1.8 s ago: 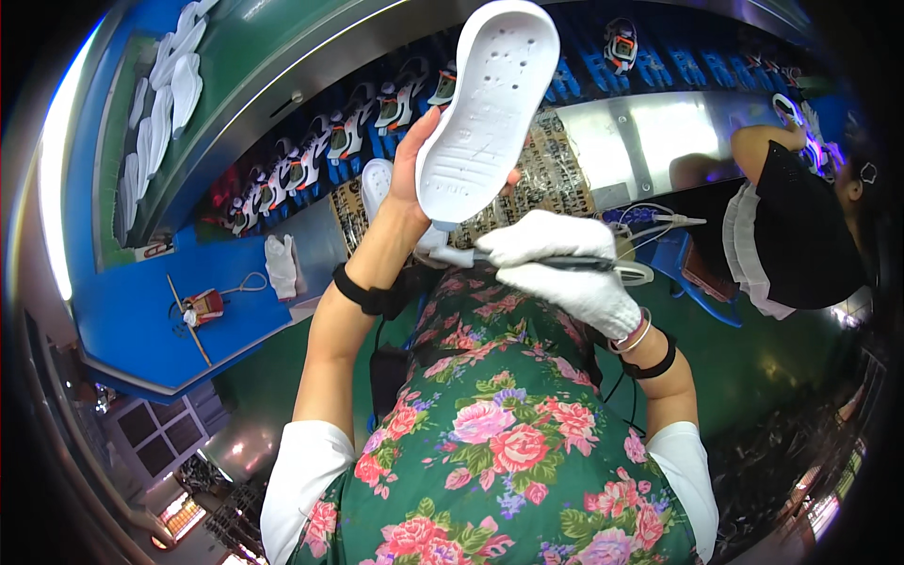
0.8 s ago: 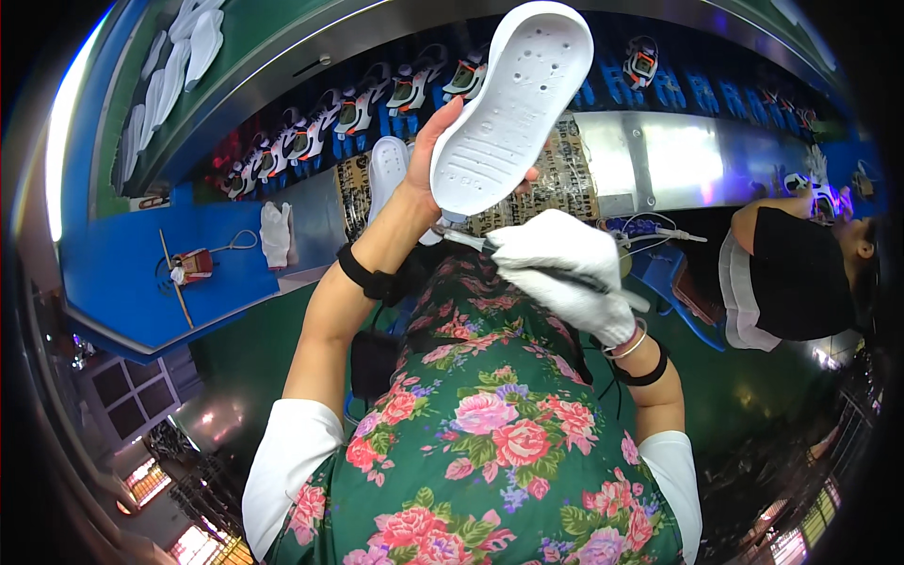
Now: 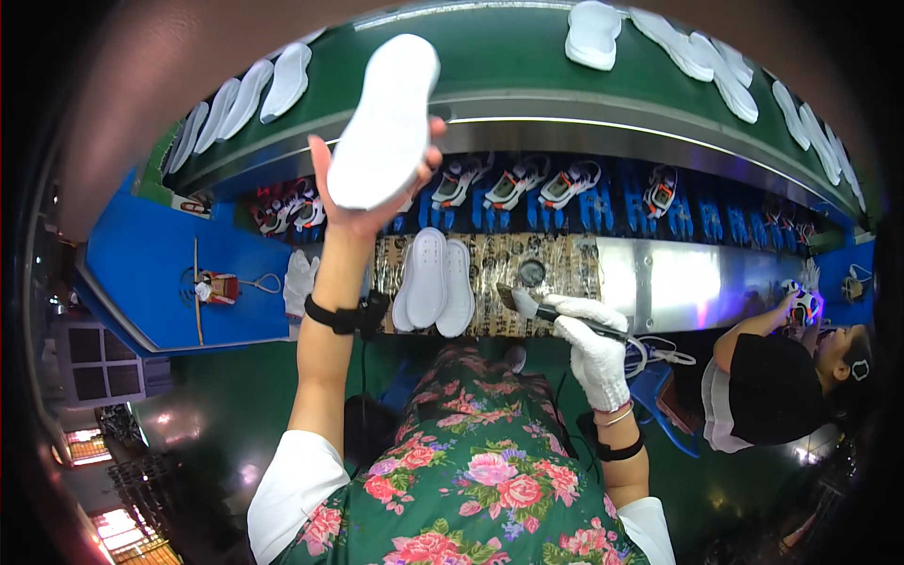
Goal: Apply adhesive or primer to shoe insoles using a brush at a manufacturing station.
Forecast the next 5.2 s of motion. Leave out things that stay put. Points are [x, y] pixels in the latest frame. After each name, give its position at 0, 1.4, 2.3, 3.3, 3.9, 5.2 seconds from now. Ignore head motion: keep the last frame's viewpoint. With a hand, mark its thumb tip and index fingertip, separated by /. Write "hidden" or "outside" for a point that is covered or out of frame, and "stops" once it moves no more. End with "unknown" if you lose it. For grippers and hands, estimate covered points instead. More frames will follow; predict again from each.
adhesive brush with black handle: [562, 316] [573, 334] [615, 311] [598, 317] [581, 349] [555, 372]
white shoe sole: [593, 35] [605, 32] [513, 276] [557, 321] [552, 309] [556, 269]
left hand: [305, 134]/[410, 99] [548, 47]/[535, 34] [477, 291]/[504, 262] [497, 277]/[572, 286] [479, 262]/[556, 265] [468, 216]/[560, 234]
right hand: [560, 325]/[559, 309] [554, 327]/[554, 314] [599, 314]/[604, 295] [584, 325]/[590, 308] [564, 354]/[568, 336] [541, 374]/[543, 365]

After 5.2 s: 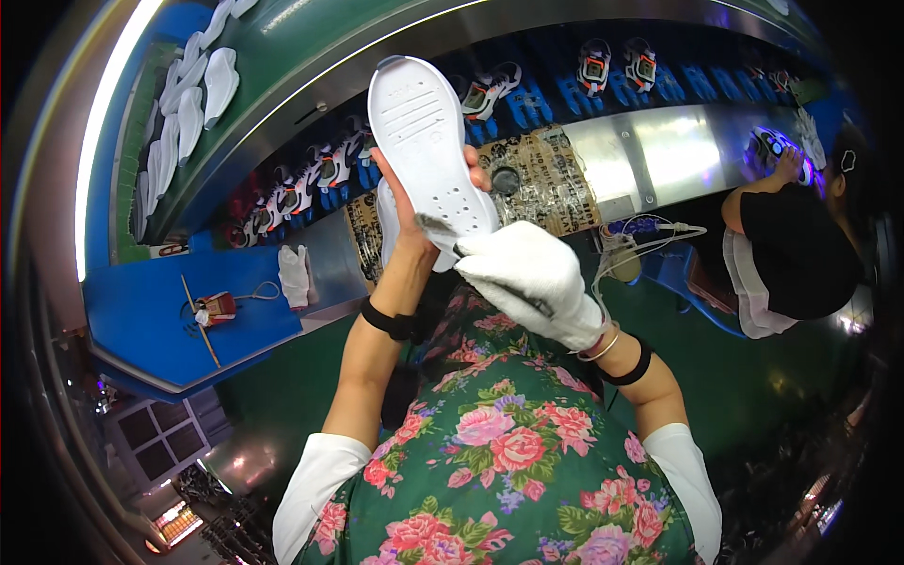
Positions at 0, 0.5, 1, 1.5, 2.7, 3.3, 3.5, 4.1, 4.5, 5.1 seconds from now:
adhesive brush with black handle: [492, 268] [514, 267] [509, 251] [566, 210] [594, 216] [600, 196] [581, 224] [586, 230] [569, 250] [561, 257]
white shoe sole: [431, 158] [450, 157] [495, 170] [500, 175] [536, 189] [542, 189] [541, 177] [537, 142] [518, 130] [513, 120]
left hand: [363, 152]/[460, 130] [377, 132]/[477, 119] [446, 118]/[515, 147] [460, 142]/[516, 154] [495, 180]/[562, 178] [501, 186]/[557, 180] [503, 172]/[569, 167] [488, 135]/[567, 128] [467, 129]/[550, 115] [453, 115]/[542, 105]
right hand: [481, 277]/[469, 264] [493, 277]/[485, 264] [506, 266]/[490, 257] [547, 224]/[543, 208] [581, 222]/[582, 204] [589, 218]/[587, 196] [577, 238]/[573, 212] [576, 232]/[576, 216] [559, 259]/[557, 244] [552, 265]/[549, 252]

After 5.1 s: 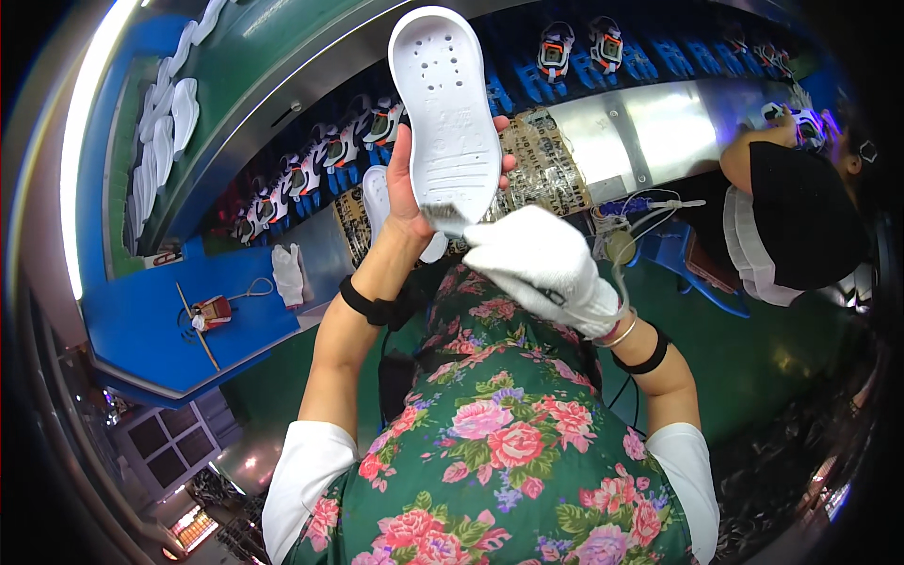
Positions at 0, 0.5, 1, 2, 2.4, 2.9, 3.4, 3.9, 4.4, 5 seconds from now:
adhesive brush with black handle: [497, 257] [505, 269] [528, 251] [591, 140] [531, 237] [555, 187] [527, 192] [574, 193] [600, 216] [568, 145]
white shoe sole: [448, 120] [485, 121] [492, 110] [511, 150] [483, 130] [259, 95] hidden hidden hidden hidden
white shoe sole: hidden hidden hidden hidden hidden outside outside outside outside [398, 172]
left hand: [386, 124]/[478, 100] [418, 122]/[502, 104] [429, 110]/[508, 94] [454, 134]/[526, 134] [436, 130]/[500, 120] [197, 147]/[273, 63] [194, 124]/[203, 116] outside outside [394, 195]/[422, 172]
right hand: [490, 265]/[481, 253] [503, 282]/[491, 270] [515, 261]/[508, 244] [574, 157]/[569, 133] [517, 247]/[511, 230] [552, 200]/[545, 180] [523, 198]/[517, 183] [564, 196]/[561, 181] [597, 214]/[596, 199] [568, 145]/[560, 125]

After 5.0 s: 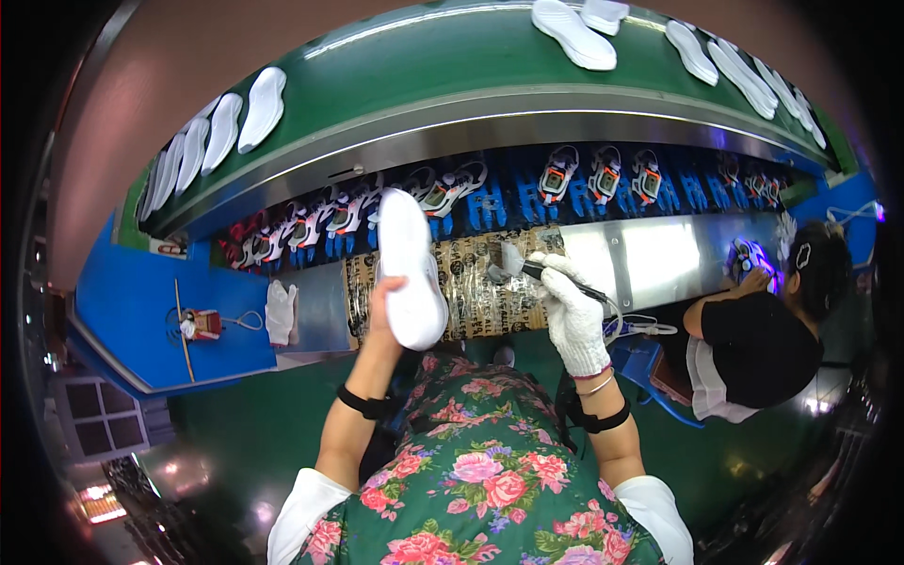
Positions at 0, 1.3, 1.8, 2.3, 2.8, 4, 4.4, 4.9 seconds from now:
adhesive brush with black handle: [551, 277] [503, 320] [539, 304] [520, 345] [530, 345] [540, 360] [573, 327] [597, 337]
white shoe sole: [411, 268] [495, 306] [504, 290] [506, 283] [498, 266] [541, 283] [531, 305] [559, 305]
left hand: [398, 282]/[425, 266] [443, 276]/[508, 267] [428, 260]/[508, 250] [426, 252]/[510, 257] [415, 235]/[505, 265] [489, 217]/[549, 262] [513, 291]/[536, 283] [503, 291]/[554, 286]
right hand: [551, 277]/[548, 259] [508, 327]/[504, 315] [528, 320]/[527, 301] [516, 356]/[513, 342] [519, 359]/[516, 346] [532, 367]/[527, 355] [565, 330]/[568, 317] [583, 340]/[591, 324]

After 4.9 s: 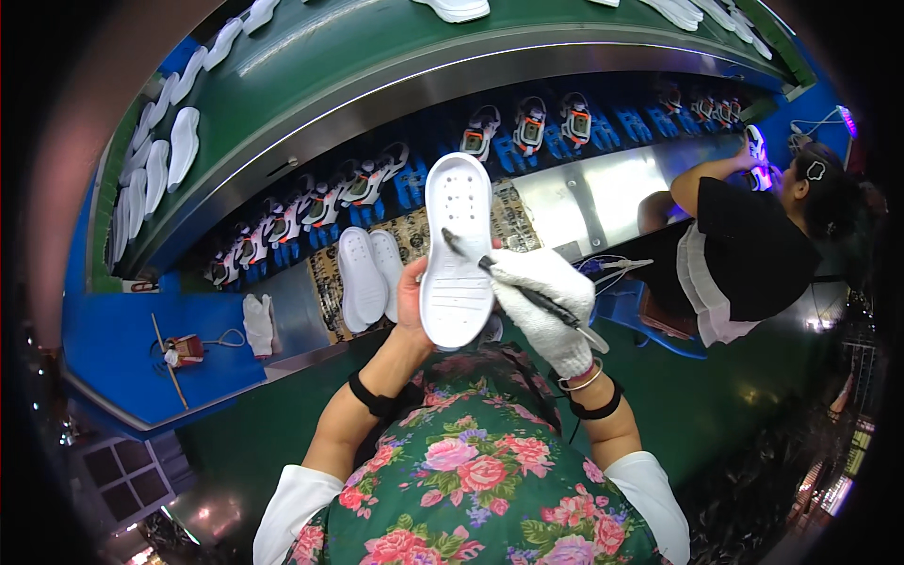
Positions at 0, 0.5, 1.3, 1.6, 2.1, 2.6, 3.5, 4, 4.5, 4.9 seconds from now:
adhesive brush with black handle: [511, 278] [486, 266] [485, 284] [490, 291] [515, 288] [496, 299] [514, 292] [517, 287] [587, 180] [513, 304]
white shoe sole: [458, 251] [472, 258] [450, 219] [446, 208] [443, 197] [467, 183] [495, 173] [495, 164] [506, 207] [487, 182]
left hand: [417, 254]/[474, 239] [433, 255]/[488, 249] [409, 218]/[490, 209] [400, 207]/[484, 199] [396, 196]/[473, 182] [425, 185]/[491, 171] [439, 173]/[500, 171] [445, 158]/[508, 157] [469, 191]/[520, 195] [442, 174]/[498, 174]
right hand: [498, 284]/[500, 265] [486, 284]/[475, 260] [486, 290]/[480, 272] [488, 298]/[481, 283] [494, 299]/[490, 278] [491, 308]/[483, 298] [507, 311]/[502, 298] [512, 293]/[509, 278] [572, 194]/[571, 175] [510, 311]/[504, 297]

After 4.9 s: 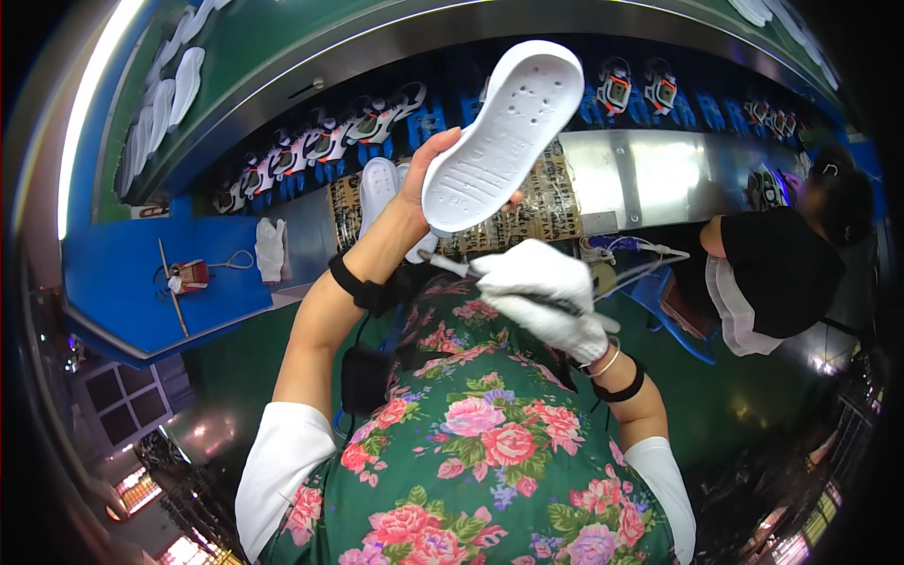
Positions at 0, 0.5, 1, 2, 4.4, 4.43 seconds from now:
adhesive brush with black handle: [501, 282] [497, 258] [504, 232] [571, 232] [542, 268] [542, 261]
white shoe sole: [501, 138] [452, 124] hidden hidden hidden hidden
white shoe sole: outside outside outside outside [518, 189] [524, 189]
left hand: [449, 124]/[517, 131] [388, 117]/[461, 110] [185, 100]/[225, 54] [346, 40]/[327, 30] [439, 159]/[540, 164] [441, 160]/[548, 168]
right hand: [498, 289]/[493, 274] [492, 267]/[485, 248] [499, 241]/[493, 225] [565, 231]/[565, 214] [538, 278]/[538, 258] [536, 284]/[536, 265]

